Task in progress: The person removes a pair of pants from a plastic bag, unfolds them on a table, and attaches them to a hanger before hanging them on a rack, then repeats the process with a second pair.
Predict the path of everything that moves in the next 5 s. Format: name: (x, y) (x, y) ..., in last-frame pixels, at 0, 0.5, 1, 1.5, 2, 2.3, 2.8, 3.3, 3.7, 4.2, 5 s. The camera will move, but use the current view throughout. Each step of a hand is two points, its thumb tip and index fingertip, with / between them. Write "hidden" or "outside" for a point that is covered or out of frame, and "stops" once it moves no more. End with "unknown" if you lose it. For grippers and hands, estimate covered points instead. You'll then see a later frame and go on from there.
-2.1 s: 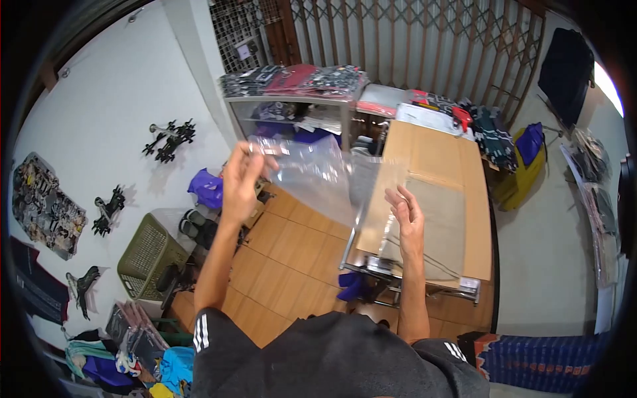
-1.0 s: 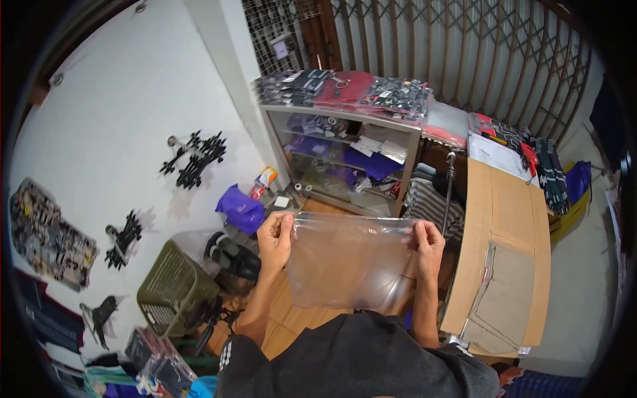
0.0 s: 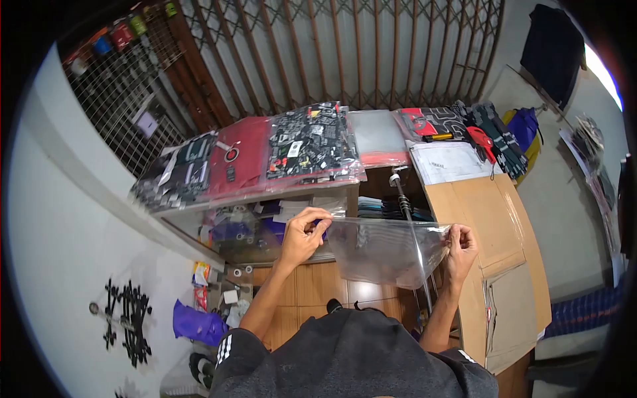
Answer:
clear plastic bag: (386, 251) (411, 177) (395, 123) (373, 133) (371, 137) (372, 132) (373, 130) (377, 136) stops
left hand: (329, 222)/(332, 220) (368, 131)/(371, 132) (366, 82)/(366, 84) (348, 100)/(348, 101) (343, 105)/(340, 106) (373, 127)/(369, 124) (382, 166)/(371, 165) (390, 157)/(392, 150) (312, 261)/(316, 259) (347, 294)/(347, 287) outside
right hand: (456, 225)/(452, 229) (474, 157)/(471, 161) (433, 91)/(434, 91) (385, 134)/(387, 127) (385, 136)/(386, 130) (386, 138)/(388, 131) (390, 142)/(392, 135) (384, 169)/(387, 164) (371, 261)/(372, 265) (381, 305)/(384, 301) outside

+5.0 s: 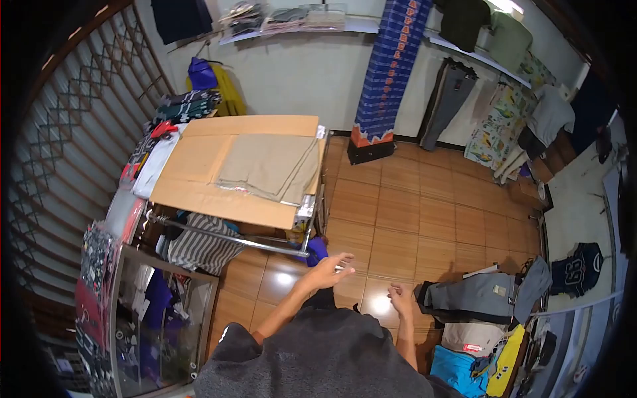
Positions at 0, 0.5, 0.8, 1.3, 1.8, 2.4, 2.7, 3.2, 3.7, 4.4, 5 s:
khaki shorts: (269, 167) (269, 167) (269, 167) (264, 165) (266, 179) (250, 177) (244, 173) (239, 170) (238, 162) (265, 164) (263, 167)
left hand: (352, 270)/(350, 256) (326, 174)/(313, 161) (324, 170)/(304, 159) (315, 154)/(296, 155) (304, 144)/(284, 159) (261, 165)/(246, 176) (239, 165)/(225, 171) (215, 163)/(213, 166) (254, 154)/(249, 156) (295, 156)/(286, 161) (313, 158)/(296, 162)
right hand: (389, 287)/(391, 285) (380, 210)/(382, 207) (356, 159)/(357, 156) (278, 133)/(274, 132) (254, 147)/(243, 144) (271, 140)/(259, 132) (282, 148)/(268, 142) (273, 151)/(262, 147) (280, 117)/(275, 128) (309, 129)/(300, 120) (311, 148)/(300, 138)

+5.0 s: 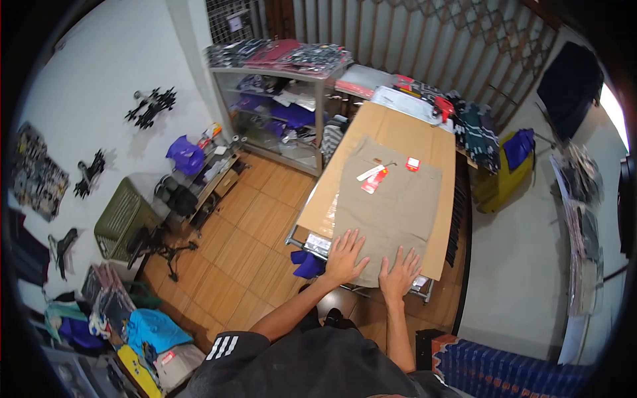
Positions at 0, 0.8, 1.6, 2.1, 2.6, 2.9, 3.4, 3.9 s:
left hand: (366, 259)/(363, 238) (199, 302)/(198, 296) (151, 264)/(152, 262) (117, 237)/(118, 236) (87, 215)/(88, 214) (84, 203)/(83, 204) (79, 195)/(82, 197) (79, 195)/(82, 198)
right hand: (386, 262)/(403, 250) (239, 274)/(240, 272) (220, 252)/(221, 255) (155, 208)/(157, 209) (114, 182)/(116, 180) (98, 163)/(105, 155) (96, 160)/(101, 157) (101, 161)/(106, 159)

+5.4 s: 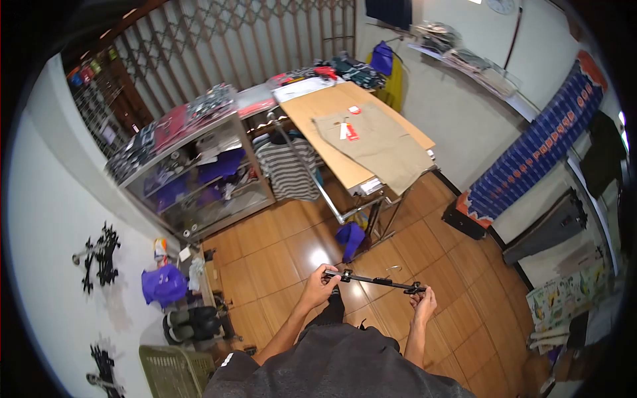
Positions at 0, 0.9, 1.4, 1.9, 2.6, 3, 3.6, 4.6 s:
black clip hanger: (376, 282) (374, 160) (361, 115) (344, 105) (344, 102) (342, 104) stops
left hand: (339, 277)/(336, 272) (338, 165)/(327, 166) (337, 130)/(328, 131) (328, 118)/(313, 115) (328, 114)/(312, 113) (327, 115)/(309, 115) (320, 117)/(312, 120) (315, 117)/(311, 122)
right hand: (430, 287)/(423, 285) (419, 157)/(418, 157) (389, 106)/(390, 108) (370, 99)/(371, 100) (363, 94)/(365, 90) (325, 111)/(323, 106) (318, 104)/(317, 107) (319, 106)/(319, 109)

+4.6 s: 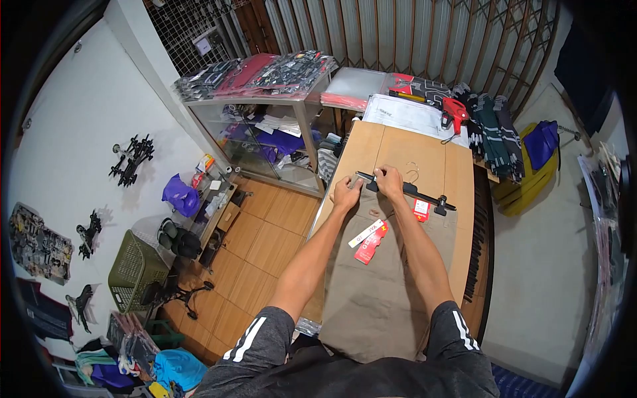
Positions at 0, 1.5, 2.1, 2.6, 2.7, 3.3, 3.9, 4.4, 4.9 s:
khaki shorts: (380, 269) (386, 275) (396, 275) (397, 275) (396, 276) (388, 273) (389, 288) (365, 347) outside
black clip hanger: (408, 190) (421, 195) (417, 188) (420, 192) (421, 193) (425, 196) (425, 211) (396, 354) outside
left hand: (361, 180)/(355, 180) (446, 192)/(444, 186) (463, 172)/(445, 183) (464, 176)/(447, 186) (465, 179)/(447, 189) (433, 198)/(426, 184) (371, 209)/(367, 205) (315, 327)/(320, 316) outside
right hand: (376, 169)/(378, 170) (445, 220)/(451, 213) (449, 218)/(450, 219) (451, 217)/(450, 217) (452, 217)/(452, 214) (445, 220)/(453, 212) (457, 251)/(465, 238) outside/(446, 389) outside

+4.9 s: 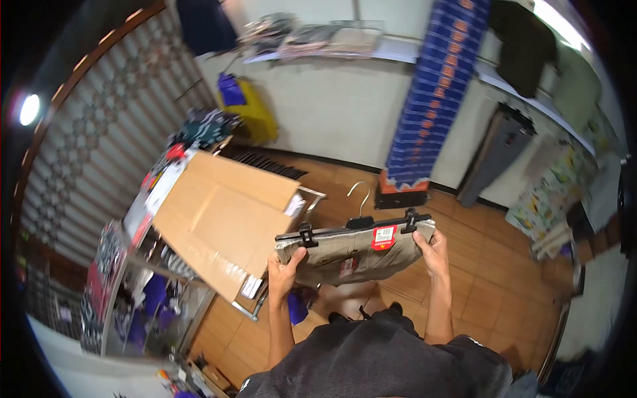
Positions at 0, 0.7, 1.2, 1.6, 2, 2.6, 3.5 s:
khaki shorts: (353, 257) (522, 268) (556, 248) (571, 229) (577, 217) (581, 193) (570, 168)
black clip hanger: (358, 226) (532, 249) (564, 235) (577, 222) (581, 206) (582, 179) (571, 151)
left hand: (303, 249)/(304, 246) (509, 242)/(507, 243) (549, 219)/(548, 220) (565, 203)/(564, 204) (572, 194)/(570, 194) (576, 173)/(574, 175) (563, 146)/(562, 146)
right hand: (414, 234)/(415, 227) (547, 275)/(549, 271) (571, 266)/(573, 264) (583, 249)/(585, 249) (588, 228)/(588, 229) (589, 195)/(589, 195) (580, 167)/(580, 167)

